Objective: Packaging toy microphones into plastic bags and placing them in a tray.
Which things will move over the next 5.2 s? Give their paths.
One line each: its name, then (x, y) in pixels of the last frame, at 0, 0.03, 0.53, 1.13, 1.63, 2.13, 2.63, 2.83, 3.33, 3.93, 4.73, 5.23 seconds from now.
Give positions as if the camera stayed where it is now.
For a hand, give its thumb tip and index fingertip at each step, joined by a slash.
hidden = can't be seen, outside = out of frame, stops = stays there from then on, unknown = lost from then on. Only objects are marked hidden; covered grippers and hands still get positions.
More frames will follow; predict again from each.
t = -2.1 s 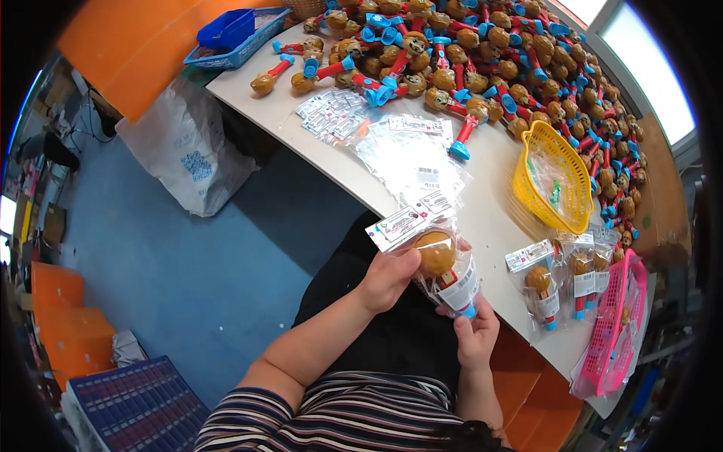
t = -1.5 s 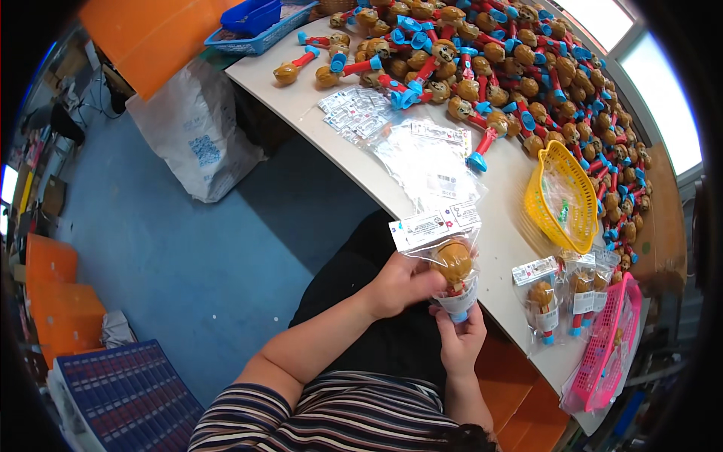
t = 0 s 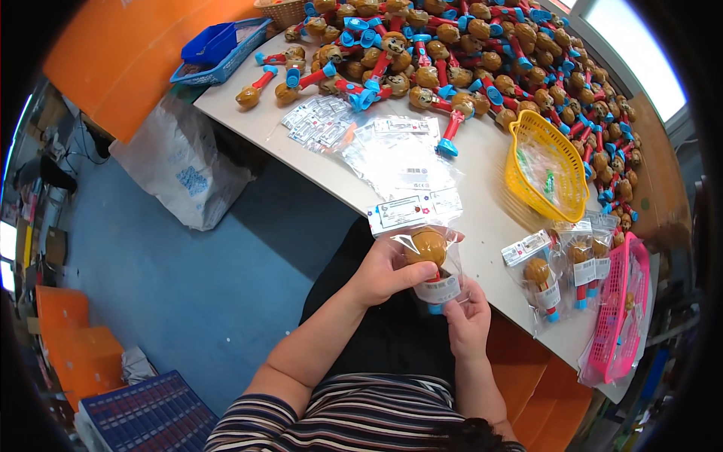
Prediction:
toy microphone with brown head and red handle: (430, 267) (432, 266) (439, 255) (460, 262) (472, 258) (469, 285) (466, 316) (469, 317) (482, 313) (482, 269) (420, 263) (419, 247)
clear plastic bag with printed header: (426, 251) (427, 251) (432, 238) (458, 243) (468, 241) (463, 267) (462, 297) (466, 299) (479, 291) (481, 253) (417, 240) (420, 234)
left hand: (427, 267)/(441, 224) (430, 267)/(443, 223) (444, 266)/(446, 209) (478, 273)/(466, 228) (482, 268)/(472, 224) (361, 159)/(412, 152) (559, 186)/(554, 166) (590, 170)/(567, 168) (576, 156)/(571, 137) (497, 292)/(494, 236) (391, 266)/(428, 202) (383, 216)/(428, 195)
right hand: (451, 304)/(461, 276) (451, 303)/(457, 280) (448, 304)/(464, 270) (448, 308)/(461, 271) (453, 313)/(466, 272) (464, 330)/(484, 297) (463, 361)/(489, 337) (465, 360)/(489, 336) (477, 354)/(499, 332) (457, 318)/(486, 279) (426, 326)/(459, 296) (429, 328)/(457, 306)

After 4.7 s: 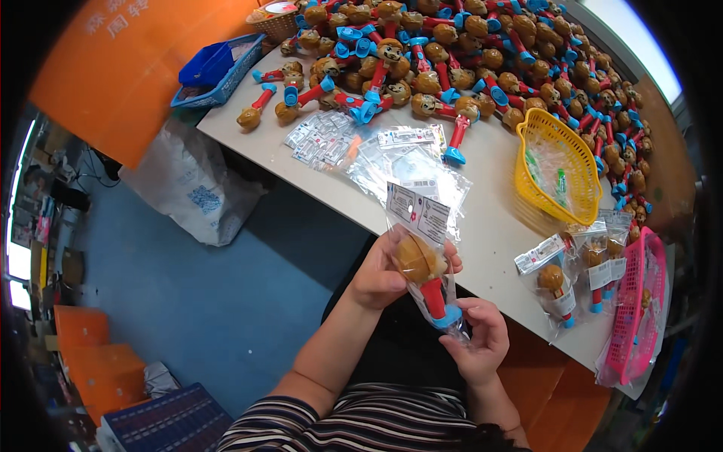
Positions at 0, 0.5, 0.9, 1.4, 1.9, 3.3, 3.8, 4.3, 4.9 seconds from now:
toy microphone with brown head and red handle: (428, 280) (435, 268) (439, 272) (445, 266) (431, 253) (465, 237) (501, 262) (590, 313) (659, 314)
clear plastic bag with printed header: (425, 258) (427, 253) (432, 256) (430, 254) (421, 248) (449, 233) (437, 234) (409, 200) (398, 204)
left hand: (397, 288)/(434, 218) (387, 239)/(434, 211) (401, 234)/(432, 214) (422, 234)/(421, 211) (405, 214)/(408, 195) (422, 202)/(420, 190) (408, 198)/(415, 186) (374, 162)/(380, 158) (368, 161)/(377, 156)
right hand: (438, 341)/(470, 310) (439, 344)/(467, 322) (483, 348)/(486, 314) (485, 301)/(481, 287) (486, 307)/(494, 306) (513, 285)/(515, 276) (502, 296)/(518, 277) (571, 354)/(586, 355) (640, 344)/(654, 341)

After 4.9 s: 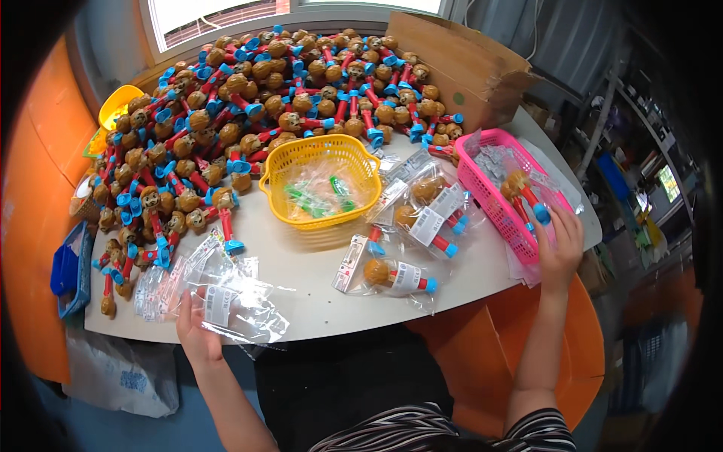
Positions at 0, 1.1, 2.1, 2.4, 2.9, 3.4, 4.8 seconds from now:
toy microphone with brown head and red handle: (524, 194) (533, 210) stops
clear plastic bag with printed header: (228, 307) (222, 308) (203, 307) (204, 308) (206, 298) (204, 316) (233, 286)
toy microphone with brown head and red handle: (227, 218) (227, 218) (227, 218) (232, 209) (275, 306) (277, 296) (327, 311)
left hand: (185, 293)/(193, 283) (184, 303)/(175, 303) (226, 330)/(220, 324) (234, 328)/(230, 320) (234, 307)/(229, 305) (239, 307)/(234, 303) (275, 304)/(265, 301)
right hand: (538, 227)/(551, 210) (266, 309)/(260, 285) (233, 250)/(245, 221) (237, 232)/(248, 210) (316, 303)/(308, 296) (323, 289)/(306, 296) (383, 308)/(371, 306)

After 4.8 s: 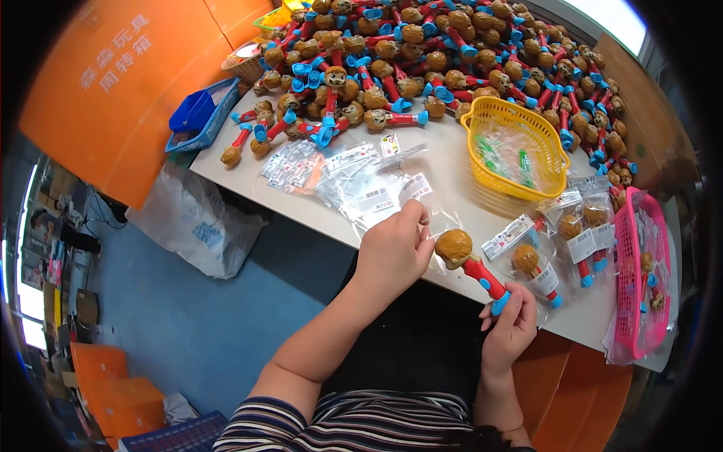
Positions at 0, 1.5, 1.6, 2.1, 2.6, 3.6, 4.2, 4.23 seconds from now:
clear plastic bag with printed header: (395, 194) (392, 209) (391, 210) (391, 222) (408, 222) (406, 226) (417, 230) (417, 230)
toy microphone with brown head and red handle: (472, 268) (415, 263) (413, 263) (417, 250) (414, 231) (408, 222) (419, 229) (419, 229)
left hand: (425, 233)/(420, 226) (415, 242)/(409, 242) (415, 241)/(408, 243) (418, 254)/(412, 254) (423, 270)/(417, 267) (402, 297)/(408, 278) (389, 291)/(388, 284) (389, 290)/(388, 284)
right hand: (515, 295)/(505, 287) (407, 311)/(432, 292) (406, 303)/(429, 285) (424, 283)/(440, 258) (427, 275)/(450, 266) (459, 274)/(452, 253) (453, 279)/(456, 274) (452, 278)/(456, 275)

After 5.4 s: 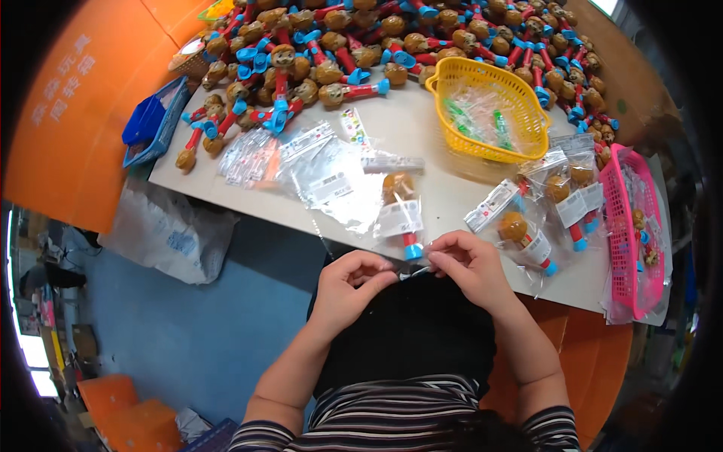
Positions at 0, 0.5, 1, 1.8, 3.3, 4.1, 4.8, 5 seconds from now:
clear plastic bag with printed header: (399, 215) (385, 215) (527, 215) (540, 193) stops
toy microphone with brown head and red handle: (403, 214) (390, 216) (532, 217) (539, 198) stops
white sheet of labels: hidden hidden hidden hidden (670, 230) (661, 268) (668, 282) (668, 282)
bunch of clear plastic bags: (646, 233) (646, 233) (646, 233) (646, 233) (646, 233) (646, 233) (632, 264) (627, 267)
left hand: (390, 285)/(386, 263) (388, 270)/(371, 242) (392, 267)/(384, 244) (386, 258)/(384, 249) (472, 304)/(470, 300) (604, 286)/(600, 253) (614, 291)/(633, 257) (609, 287)/(632, 252)
right hand: (434, 260)/(431, 247) (424, 244)/(423, 239) (582, 223)/(583, 224) (582, 243)/(600, 234) (679, 247)/(676, 244) (656, 282)/(653, 280) (636, 250)/(638, 251) (632, 244)/(631, 252)

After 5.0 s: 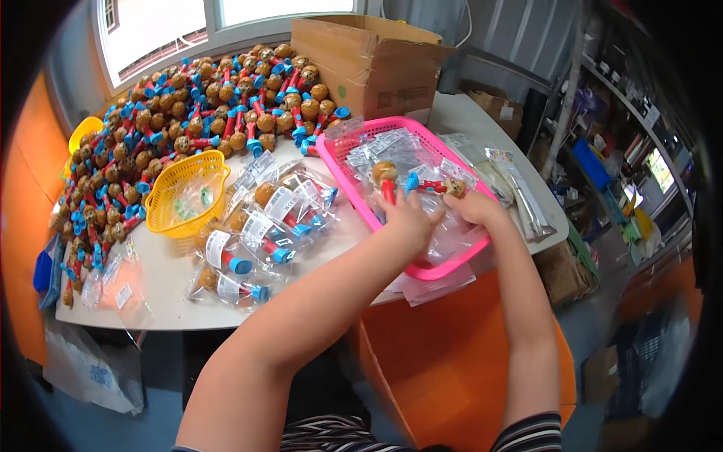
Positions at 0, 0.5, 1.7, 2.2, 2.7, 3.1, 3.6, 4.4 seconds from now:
bunch of clear plastic bags: (445, 226) (457, 182) (433, 144) (441, 155) (452, 200) (450, 230) stops
black smartphone: hidden (435, 223) (441, 212) (477, 182) (527, 151) (460, 164) (454, 171) (452, 166)
left hand: (424, 263)/(439, 208) (414, 179)/(414, 174) (385, 160)/(383, 154) (391, 169)/(390, 165) (447, 236)/(448, 176) (443, 182)/(442, 161) (437, 193)/(438, 155) (434, 190)/(426, 149)
right hand: (444, 200)/(460, 208) (490, 183)/(489, 193) (448, 189)/(448, 188) (495, 164)/(493, 173) (548, 154)/(543, 156) (484, 151)/(477, 149) (472, 154)/(469, 154) (478, 153)/(470, 150)

